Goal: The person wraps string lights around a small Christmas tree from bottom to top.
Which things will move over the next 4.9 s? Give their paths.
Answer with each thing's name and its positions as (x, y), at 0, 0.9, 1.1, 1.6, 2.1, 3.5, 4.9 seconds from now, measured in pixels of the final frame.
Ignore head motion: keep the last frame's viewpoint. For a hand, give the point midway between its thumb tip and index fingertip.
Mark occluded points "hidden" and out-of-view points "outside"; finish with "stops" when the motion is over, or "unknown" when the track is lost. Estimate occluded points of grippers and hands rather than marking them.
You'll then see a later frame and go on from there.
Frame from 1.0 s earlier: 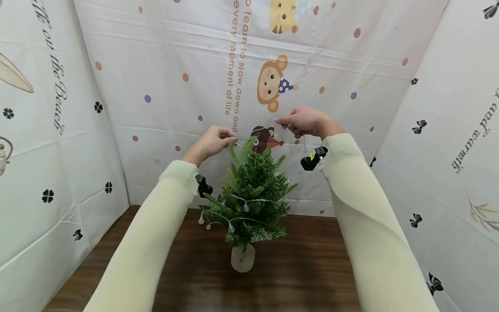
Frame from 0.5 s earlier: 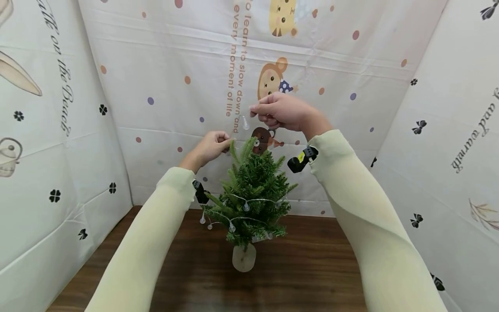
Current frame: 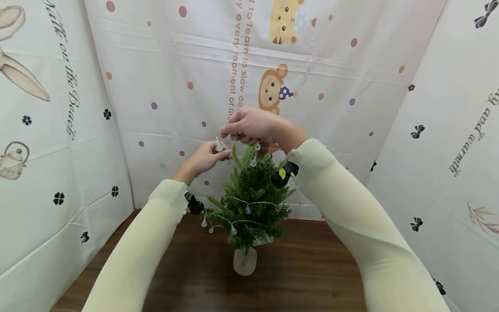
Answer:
white string lights with round bulbs: (248, 208) (248, 207) (248, 208) (249, 207) (249, 209) (277, 195) (250, 208)
left hand: (231, 153) (228, 172) (229, 172) (245, 170) (278, 185) (277, 189) (244, 153)
right hand: (225, 134) (243, 163) (254, 168) (279, 174) (286, 184) (288, 148) (267, 153)

